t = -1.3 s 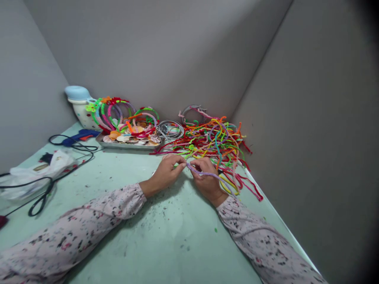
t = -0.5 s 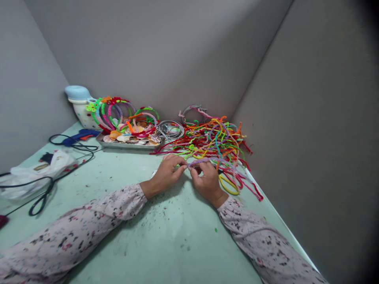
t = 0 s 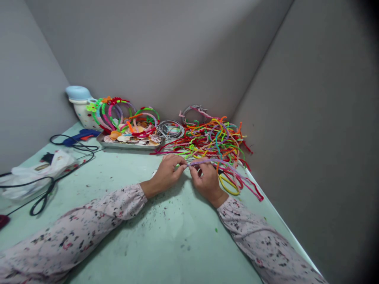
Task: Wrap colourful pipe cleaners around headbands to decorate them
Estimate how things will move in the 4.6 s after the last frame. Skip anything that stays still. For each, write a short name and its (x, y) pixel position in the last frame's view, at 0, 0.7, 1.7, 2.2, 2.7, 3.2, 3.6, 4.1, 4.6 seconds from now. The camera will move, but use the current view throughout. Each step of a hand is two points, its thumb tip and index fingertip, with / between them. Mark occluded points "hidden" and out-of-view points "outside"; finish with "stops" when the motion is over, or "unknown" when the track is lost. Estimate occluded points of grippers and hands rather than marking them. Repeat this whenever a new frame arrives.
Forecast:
light purple pipe cleaner: (208, 160) (202, 157) (201, 156) (201, 156) (200, 155) (199, 157) stops

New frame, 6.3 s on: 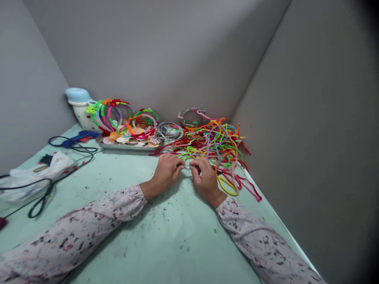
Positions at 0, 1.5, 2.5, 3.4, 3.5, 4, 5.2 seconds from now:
light purple pipe cleaner: (204, 156) (199, 159) (208, 181) (207, 180) (207, 181) (204, 180) (203, 163)
left hand: (186, 167)/(185, 167) (179, 159)/(179, 160) (185, 167)/(186, 168) (184, 172)/(186, 170) (182, 171)/(185, 169) (182, 167)/(183, 164) (183, 166)/(182, 164)

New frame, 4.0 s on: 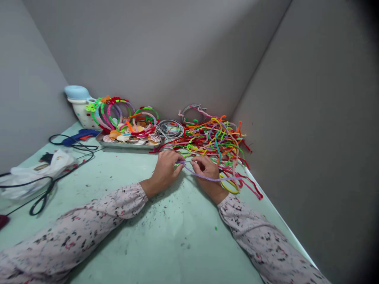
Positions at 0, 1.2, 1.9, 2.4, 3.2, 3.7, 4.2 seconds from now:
light purple pipe cleaner: (205, 177) (203, 161) (196, 147) (198, 149) (187, 152) (191, 151) (188, 153)

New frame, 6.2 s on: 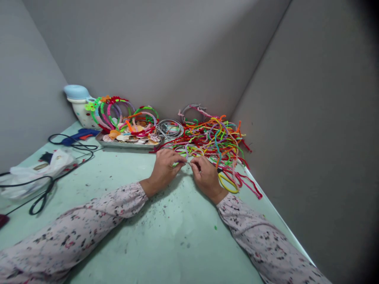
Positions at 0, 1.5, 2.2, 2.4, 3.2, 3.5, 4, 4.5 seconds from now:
light purple pipe cleaner: (187, 153) (187, 153) (189, 153) (188, 153) (188, 150) (190, 152) (184, 163) (189, 161)
thin silver headband: (188, 162) (188, 162) (187, 162) (187, 162) (187, 158) (187, 159) (186, 156) (186, 154)
left hand: (185, 164)/(186, 161) (185, 163)/(185, 162) (184, 163)/(186, 162) (183, 163)/(185, 163) (183, 158)/(184, 157) (185, 160)/(187, 159) (181, 156)/(183, 155) (179, 154)/(181, 154)
right hand: (193, 164)/(190, 164) (192, 164)/(190, 164) (193, 164)/(190, 163) (193, 164)/(190, 163) (192, 165)/(191, 159) (189, 168)/(188, 160) (185, 172)/(186, 168) (200, 165)/(194, 166)

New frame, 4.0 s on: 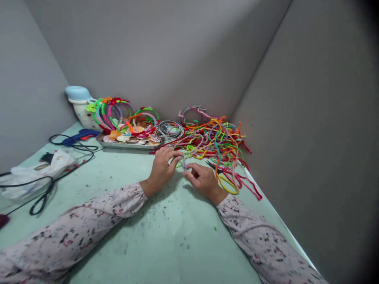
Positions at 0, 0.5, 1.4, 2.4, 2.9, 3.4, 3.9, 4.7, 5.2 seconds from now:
light purple pipe cleaner: (184, 163) (188, 161) (197, 171) (197, 175) (193, 179) (185, 182) (185, 184) (187, 181) (202, 154)
thin silver headband: (185, 156) (186, 154) (186, 148) (188, 155) (188, 156) (188, 158) stops
right hand: (185, 173)/(185, 169) (199, 165)/(194, 167) (192, 161)/(191, 147) (194, 158)/(192, 154) (193, 161)/(192, 157) (192, 161)/(191, 156) (191, 159)/(191, 158) (189, 160)/(189, 161) (190, 159)/(189, 161)

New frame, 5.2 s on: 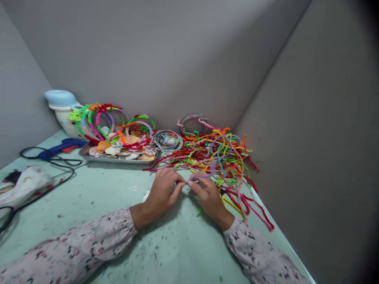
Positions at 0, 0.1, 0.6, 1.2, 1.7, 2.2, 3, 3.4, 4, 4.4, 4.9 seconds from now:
light purple pipe cleaner: (205, 176) (208, 175) (206, 167) (206, 167) (206, 165) (199, 159) (195, 162) (192, 170) (192, 171) (190, 172) (190, 174)

